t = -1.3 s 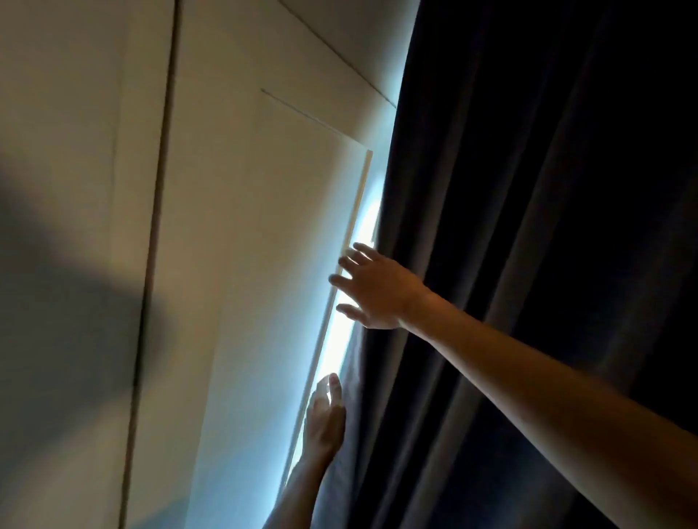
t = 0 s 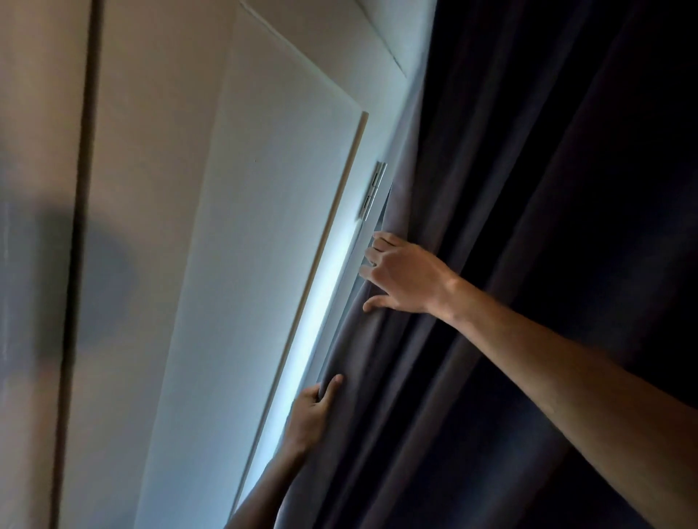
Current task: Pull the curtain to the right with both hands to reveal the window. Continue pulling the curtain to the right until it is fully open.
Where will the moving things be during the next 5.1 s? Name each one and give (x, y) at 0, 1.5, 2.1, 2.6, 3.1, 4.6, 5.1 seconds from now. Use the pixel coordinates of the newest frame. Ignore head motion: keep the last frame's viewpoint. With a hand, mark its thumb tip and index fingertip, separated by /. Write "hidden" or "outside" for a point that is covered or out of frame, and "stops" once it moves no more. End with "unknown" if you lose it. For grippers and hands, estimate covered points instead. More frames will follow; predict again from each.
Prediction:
dark grey curtain: (513, 262) outside outside hidden hidden hidden hidden
left hand: (339, 376)/(334, 417) (410, 519)/(435, 487) outside outside outside unknown
right hand: (360, 306)/(371, 268) (589, 362)/(585, 343) outside outside unknown

